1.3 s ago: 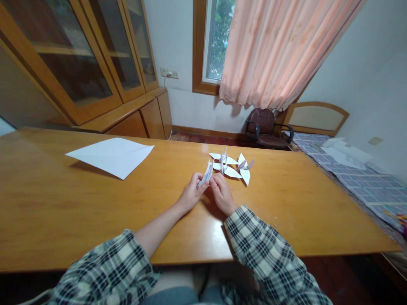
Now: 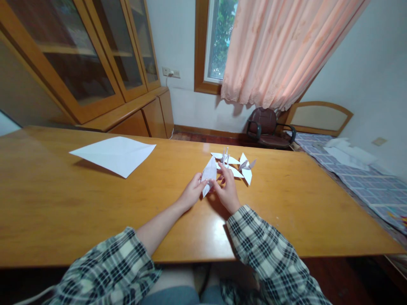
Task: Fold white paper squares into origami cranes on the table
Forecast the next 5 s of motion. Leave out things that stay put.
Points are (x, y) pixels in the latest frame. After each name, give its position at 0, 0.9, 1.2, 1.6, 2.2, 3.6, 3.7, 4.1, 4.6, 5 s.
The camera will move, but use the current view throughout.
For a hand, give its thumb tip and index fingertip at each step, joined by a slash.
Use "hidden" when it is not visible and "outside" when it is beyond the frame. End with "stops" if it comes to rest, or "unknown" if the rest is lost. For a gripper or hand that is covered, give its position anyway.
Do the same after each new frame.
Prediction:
white origami paper crane: (209, 175) (208, 180) (207, 179) (207, 180) (208, 180) (212, 184) (212, 183) (212, 183) (209, 186) (210, 187)
left hand: (210, 180)/(208, 179) (210, 178)/(212, 179) (209, 179)/(210, 178) (202, 174)/(207, 176) (206, 177)/(207, 182) (209, 180)/(210, 187) (208, 179)/(209, 185) (211, 179)/(209, 181) (210, 178)/(206, 181) (205, 175)/(208, 175)
right hand: (214, 179)/(216, 163) (216, 180)/(211, 178) (215, 182)/(209, 180) (214, 184)/(207, 179) (214, 177)/(215, 181) (212, 178)/(211, 181) (213, 178)/(212, 180) (215, 177)/(219, 184) (210, 179)/(214, 185) (211, 180)/(211, 183)

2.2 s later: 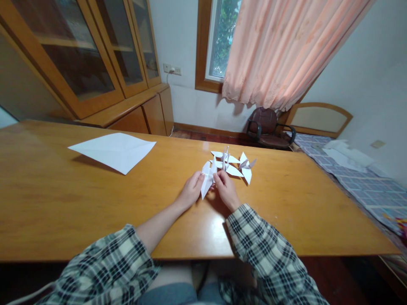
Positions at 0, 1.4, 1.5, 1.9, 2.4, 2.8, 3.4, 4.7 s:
white origami paper crane: (208, 179) (212, 183) (212, 182) (212, 182) (209, 185) (210, 185) (212, 187) (211, 190)
right hand: (214, 176)/(215, 180) (212, 177)/(211, 180) (213, 176)/(213, 178) (215, 176)/(219, 183) (211, 178)/(214, 183) (211, 178)/(211, 182) (209, 180)/(206, 179) (207, 184)/(206, 186)

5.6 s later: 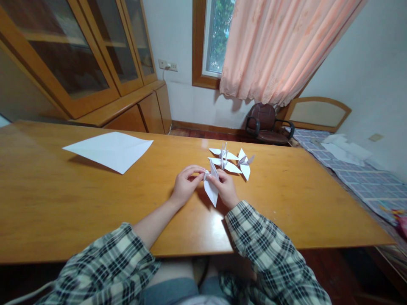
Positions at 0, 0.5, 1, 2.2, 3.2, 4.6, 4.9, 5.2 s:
right hand: (208, 176)/(206, 179) (209, 175)/(206, 177) (208, 174)/(206, 179) (210, 173)/(206, 174) (211, 172)/(209, 170) (210, 174)/(209, 173) (209, 176)/(205, 176) (208, 179)/(206, 176)

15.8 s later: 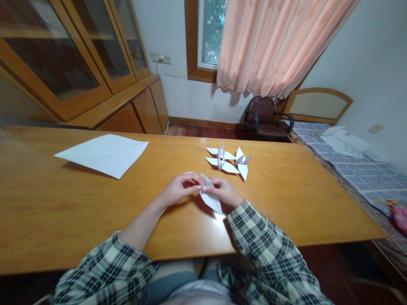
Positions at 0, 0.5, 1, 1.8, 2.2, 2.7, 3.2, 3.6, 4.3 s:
white origami paper crane: (210, 195) (208, 193) (210, 189) (210, 186) stops
left hand: (202, 187)/(202, 186) (201, 186)/(200, 187) (202, 183)/(201, 183) (200, 180)/(202, 179) (200, 182)/(206, 178) (201, 181)/(206, 178) (203, 179)/(202, 178) (203, 177)/(202, 182) (201, 179)/(202, 179)
right hand: (202, 190)/(202, 193) (202, 189)/(200, 191) (204, 184)/(201, 187) (205, 179)/(203, 183) (207, 177)/(205, 181) (208, 176)/(206, 179) (208, 177)/(207, 179) (207, 178)/(205, 179) (206, 180)/(206, 179)

